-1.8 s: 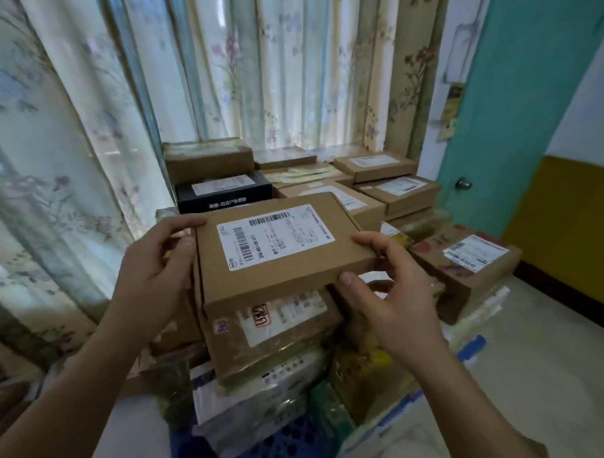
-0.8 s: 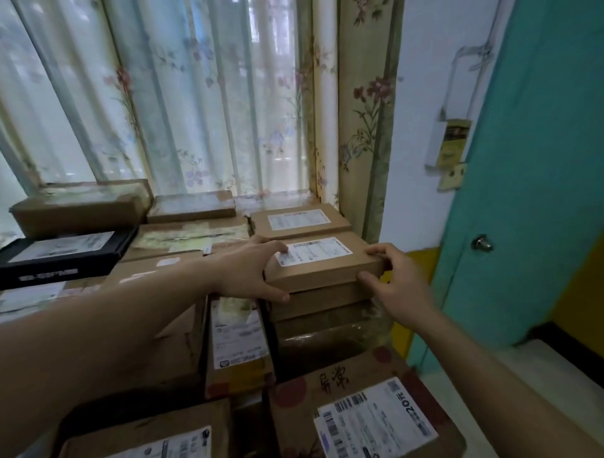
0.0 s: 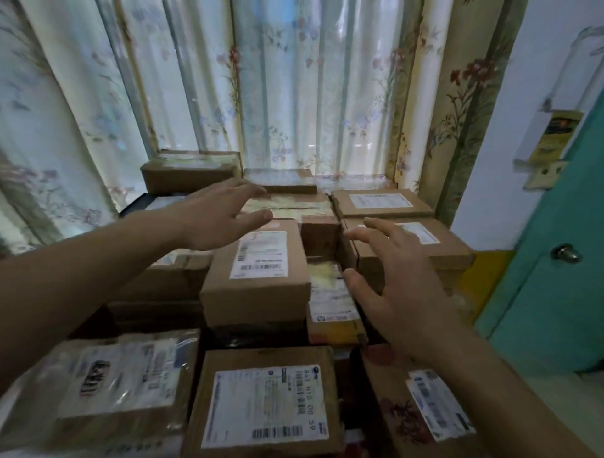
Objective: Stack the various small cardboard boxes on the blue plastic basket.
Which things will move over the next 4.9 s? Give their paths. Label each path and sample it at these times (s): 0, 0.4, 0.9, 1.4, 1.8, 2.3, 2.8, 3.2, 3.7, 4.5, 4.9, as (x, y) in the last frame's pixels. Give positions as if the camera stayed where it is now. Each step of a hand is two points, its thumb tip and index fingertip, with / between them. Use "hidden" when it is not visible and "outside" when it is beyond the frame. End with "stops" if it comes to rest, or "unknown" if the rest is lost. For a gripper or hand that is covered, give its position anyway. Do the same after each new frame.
taped cardboard box with handwriting: hidden hidden outside outside outside outside outside outside outside (383, 289) (358, 271)
left hand: (275, 212)/(267, 189) outside outside outside outside outside outside outside outside (328, 225)/(333, 209) (316, 209)/(326, 197)
right hand: (344, 271)/(345, 231) outside outside outside outside outside outside outside unknown

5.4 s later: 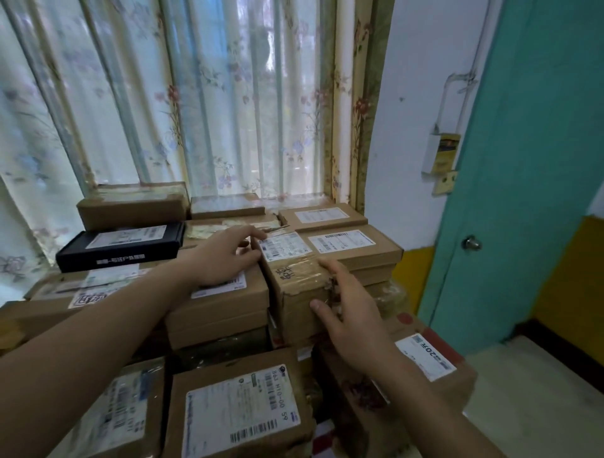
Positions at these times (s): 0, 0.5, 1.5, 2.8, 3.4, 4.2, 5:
taped cardboard box with handwriting: (293, 276) (284, 257) stops
flat brown mailer box with white label: (22, 423) (22, 423) (22, 423) outside outside outside (413, 354)
left hand: (260, 250)/(268, 238) (241, 252)/(244, 233) outside outside outside outside (359, 399)/(353, 352)
right hand: (314, 299)/(319, 255) (307, 285)/(317, 247) outside outside outside unknown

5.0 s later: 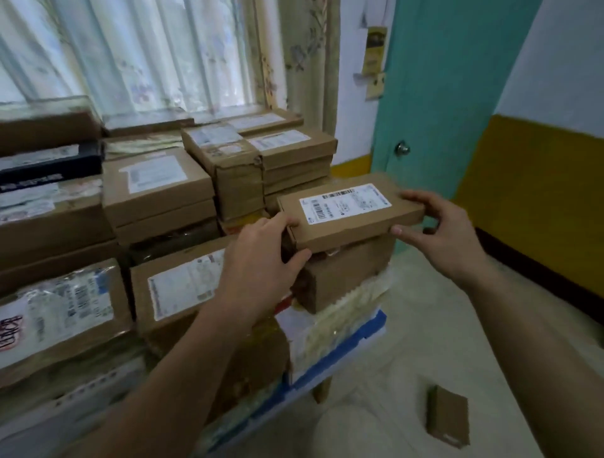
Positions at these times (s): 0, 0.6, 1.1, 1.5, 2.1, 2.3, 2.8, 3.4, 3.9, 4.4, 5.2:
flat brown mailer box with white label: (349, 212) (324, 192) (311, 206) stops
flat brown mailer box with white label: outside outside outside outside outside outside outside outside outside outside (355, 195)
left hand: (308, 247)/(299, 214) (305, 219)/(293, 200) (256, 235)/(239, 211) outside outside outside outside outside outside outside (309, 209)/(314, 172)
right hand: (391, 230)/(398, 194) (358, 200)/(354, 182) (316, 203)/(306, 172) outside outside outside outside outside unknown

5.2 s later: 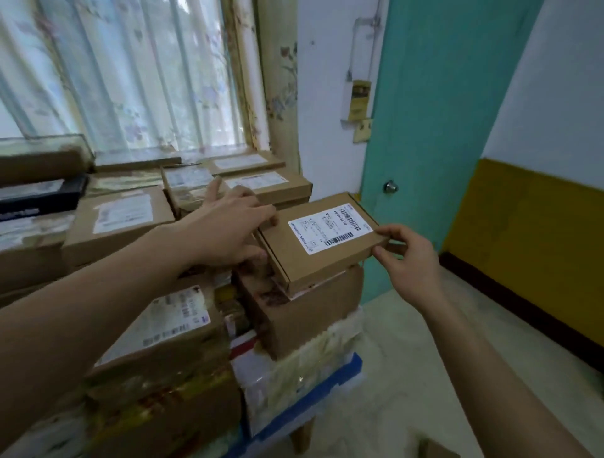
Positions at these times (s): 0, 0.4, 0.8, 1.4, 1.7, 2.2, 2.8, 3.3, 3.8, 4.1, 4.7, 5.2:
flat brown mailer box with white label: (323, 239) (299, 226) (295, 221) (266, 234) stops
flat brown mailer box with white label: outside outside outside outside outside outside outside outside outside outside (264, 390) (315, 213)
left hand: (269, 254)/(278, 218) (257, 231)/(271, 219) (266, 233)/(258, 227) outside outside outside outside outside outside outside (140, 350)/(186, 290) (248, 212)/(266, 191)
right hand: (373, 250)/(374, 233) (345, 226)/(347, 216) (333, 226)/(333, 211) (14, 320)/(10, 274) outside outside outside outside outside outside outside/(400, 417) (364, 223)/(364, 200)

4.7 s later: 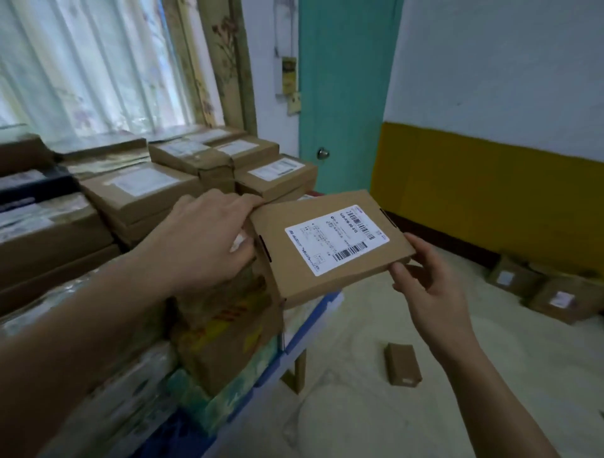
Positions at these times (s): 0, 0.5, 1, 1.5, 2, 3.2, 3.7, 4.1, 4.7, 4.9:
flat brown mailer box with white label: (330, 243) (298, 162) (276, 164) stops
left hand: (256, 232)/(265, 197) (253, 164)/(262, 146) (241, 157)/(244, 154) (224, 145)/(199, 132) outside unknown
right hand: (394, 262)/(403, 233) (336, 161)/(333, 145) (311, 159)/(306, 147) (288, 165)/(274, 149) outside unknown

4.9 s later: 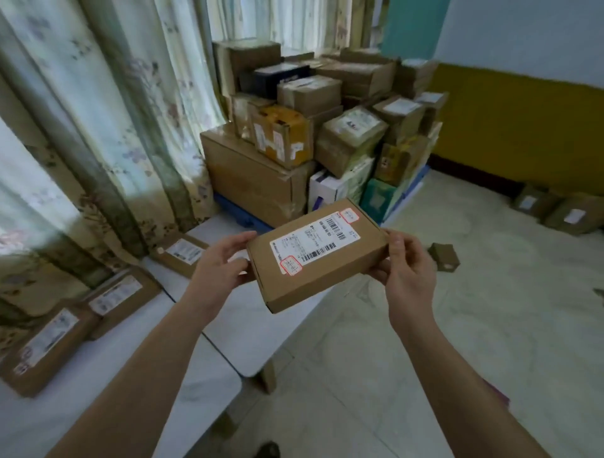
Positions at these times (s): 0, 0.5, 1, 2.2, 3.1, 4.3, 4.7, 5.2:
flat brown box with two red-edged stickers: (317, 253) (362, 164) (357, 88) (324, 51) hidden hidden hidden hidden
flat brown box with one small red-edged sticker: (182, 253) (182, 253) (182, 253) (182, 253) (182, 253) (187, 255) (173, 276) (233, 244)
left hand: (248, 263)/(256, 236) (300, 161)/(312, 139) (307, 80)/(322, 69) (324, 53)/(319, 52) (204, 126)/(168, 121) (157, 278)/(150, 274) (126, 261)/(128, 258) (168, 234)/(177, 224)
right hand: (397, 237)/(382, 235) (417, 169)/(418, 145) (398, 90)/(398, 67) (343, 43)/(339, 52) (264, 89)/(238, 73) (184, 276)/(195, 242) (178, 299)/(177, 260) (249, 254)/(270, 220)

